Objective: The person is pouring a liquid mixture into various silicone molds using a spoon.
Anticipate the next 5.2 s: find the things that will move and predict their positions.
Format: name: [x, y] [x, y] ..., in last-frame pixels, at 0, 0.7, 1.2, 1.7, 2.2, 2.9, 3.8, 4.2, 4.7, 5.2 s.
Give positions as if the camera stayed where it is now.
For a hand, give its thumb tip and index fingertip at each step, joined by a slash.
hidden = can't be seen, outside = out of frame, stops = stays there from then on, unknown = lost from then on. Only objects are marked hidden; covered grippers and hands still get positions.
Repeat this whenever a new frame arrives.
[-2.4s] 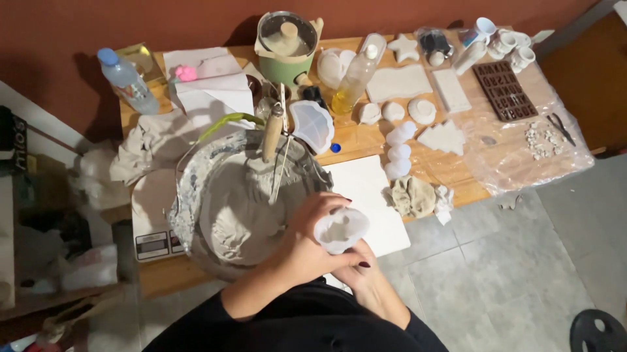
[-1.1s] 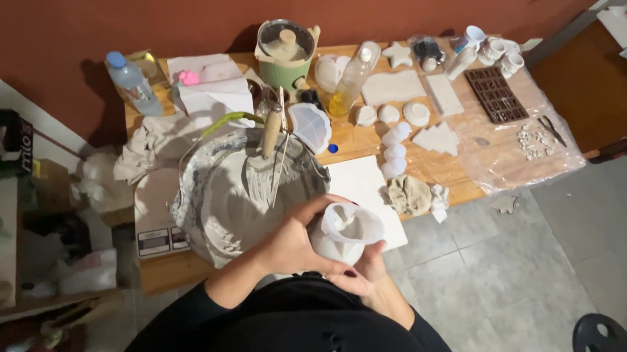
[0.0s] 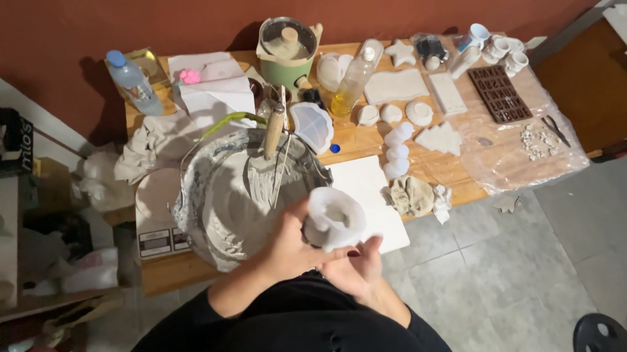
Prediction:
translucent white silicone cup mold: [334, 220] [333, 212] [342, 208] [337, 209] [335, 209] [331, 205] [334, 202] [299, 206] [133, 210] [143, 221]
left hand: [350, 258]/[343, 208] [355, 255]/[337, 200] [361, 266]/[332, 189] [359, 257]/[330, 191] [351, 247]/[332, 190] [356, 248]/[327, 189] [346, 228]/[337, 179] [316, 236]/[310, 189] [163, 220]/[148, 189] [165, 227]/[147, 196]
right hand: [377, 226]/[329, 213] [359, 223]/[346, 215] [343, 225]/[350, 217] [350, 226]/[350, 217] [337, 228]/[343, 218] [341, 224]/[346, 221] [344, 222]/[324, 198] [337, 214]/[308, 207] [289, 226]/[285, 219] [281, 224]/[283, 225]

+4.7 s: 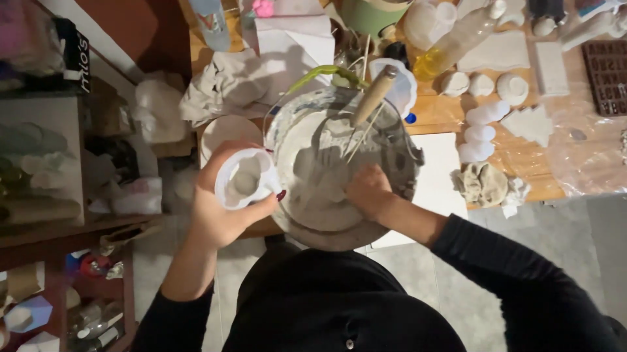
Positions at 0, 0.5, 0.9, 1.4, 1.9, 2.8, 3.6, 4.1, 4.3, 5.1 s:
translucent white silicone cup mold: [246, 179] [247, 187] [247, 197] [247, 198] [244, 199] [247, 197] [250, 196] stops
spoon with dark blue handle: hidden hidden [306, 162] [321, 176] [324, 182] [325, 161] [319, 167] [324, 194] [320, 171] [323, 181]
left hand: [275, 195]/[262, 158] [267, 197]/[253, 161] [270, 205]/[256, 172] [269, 206]/[254, 174] [268, 203]/[253, 172] [269, 203]/[255, 172] [271, 203]/[256, 169] stops
right hand: [362, 200]/[357, 191] [356, 197]/[357, 199] [316, 176]/[317, 176] [333, 188]/[335, 189] [343, 197]/[347, 197] [344, 182]/[349, 183] [344, 176]/[345, 174] [336, 199]/[319, 192] [340, 179]/[333, 171] [338, 194]/[322, 178]

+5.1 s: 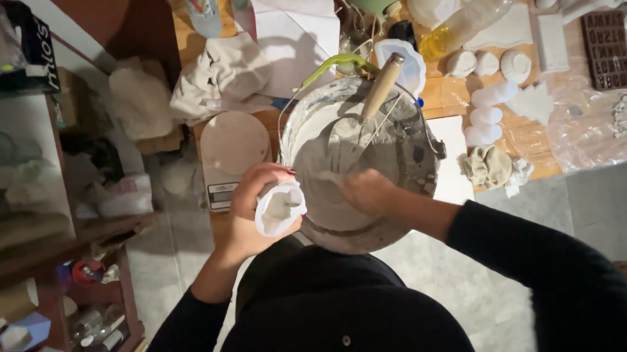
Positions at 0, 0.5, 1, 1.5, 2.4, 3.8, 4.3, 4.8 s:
translucent white silicone cup mold: [280, 207] [280, 211] [284, 210] [282, 209] [290, 201] [443, 201] [456, 211] [448, 209]
spoon with dark blue handle: [336, 179] [334, 177] [328, 166] [337, 194] [354, 194] [514, 195] [521, 222] [520, 224]
left hand: [303, 214]/[287, 179] [302, 215]/[289, 182] [306, 214]/[291, 180] [303, 212]/[289, 179] [307, 207]/[292, 175] [435, 231]/[468, 178] [440, 246]/[477, 206] [430, 243]/[464, 202]
right hand: [353, 192]/[335, 176] [352, 192]/[352, 188] [341, 183]/[341, 179] [345, 200]/[342, 195] [361, 192]/[356, 189] [551, 229]/[554, 216] [571, 249]/[592, 247] [579, 250]/[602, 251]

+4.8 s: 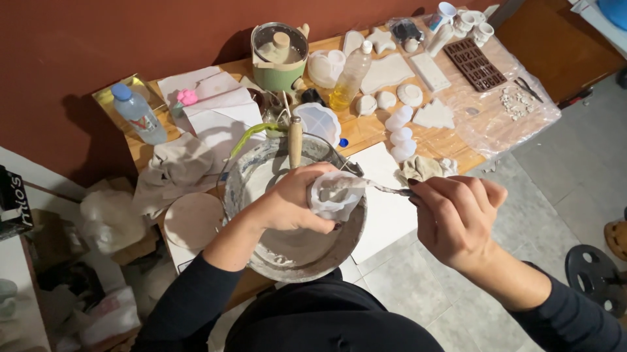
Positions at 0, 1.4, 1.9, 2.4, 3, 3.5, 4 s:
translucent white silicone cup mold: [335, 197] [293, 184] [440, 203] [484, 217] [466, 217] [466, 215] [478, 215]
spoon with dark blue handle: [378, 188] [324, 219] [330, 211] stops
left hand: [331, 228]/[345, 188] [303, 209]/[298, 174] [447, 216]/[446, 184] [513, 226]/[508, 196] [517, 222]/[504, 183] [498, 213]/[487, 189] [502, 233]/[497, 205]
right hand: [418, 191]/[420, 183] [334, 223]/[337, 222] [446, 186]/[403, 188] [473, 207]/[450, 211] [442, 198]/[431, 200] [440, 197]/[432, 200] [464, 185]/[447, 195]

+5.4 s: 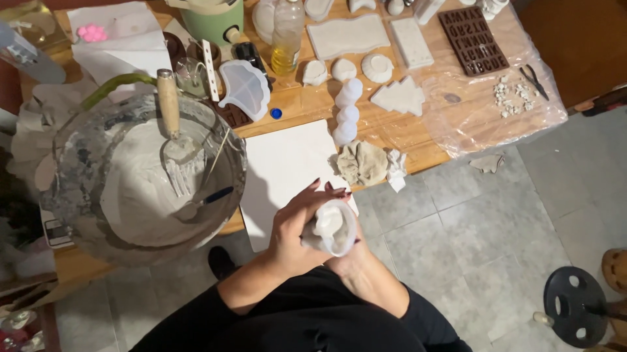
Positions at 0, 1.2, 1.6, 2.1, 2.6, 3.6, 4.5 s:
translucent white silicone cup mold: [333, 228] [324, 221] [324, 219] [307, 209] [320, 221] [323, 221] [300, 158]
left hand: [348, 235]/[337, 195] [342, 230]/[327, 200] [347, 232]/[335, 206] [343, 228]/[298, 178] [349, 249]/[311, 182] [348, 238]/[328, 187] [318, 207]/[313, 134]
right hand: [338, 196]/[320, 203] [330, 193]/[315, 197] [335, 198]/[319, 197] [333, 194]/[310, 194] [328, 200]/[313, 193] [330, 201]/[316, 199] [334, 179]/[304, 163]

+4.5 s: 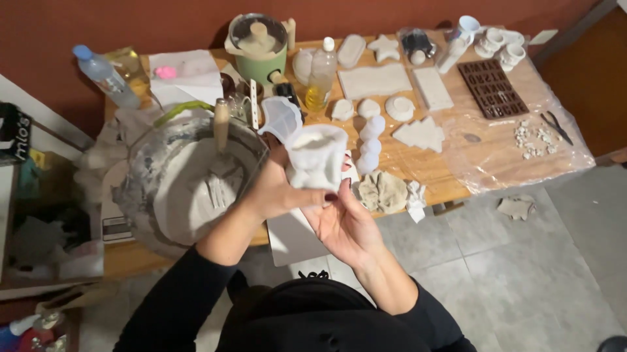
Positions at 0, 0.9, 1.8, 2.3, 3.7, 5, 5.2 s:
translucent white silicone cup mold: [316, 158] [299, 197] [124, 157] [60, 192] [94, 190] [87, 182] [91, 173]
spoon with dark blue handle: [229, 209] [229, 209] [229, 209] [229, 209] hidden [207, 205] [200, 193]
trowel with wooden handle: [220, 145] [220, 145] [220, 145] [207, 141] [207, 131] stops
left hand: [328, 201]/[328, 140] [299, 236]/[307, 170] [158, 187]/[131, 130] [89, 206]/[71, 174] [113, 196]/[93, 165] [108, 192]/[83, 161] [108, 185]/[85, 156]
right hand: [345, 183]/[320, 169] [327, 201]/[297, 186] [235, 172]/[231, 169] [205, 116]/[216, 99] [218, 186]/[219, 178] [223, 208]/[222, 207] [219, 197]/[217, 196]

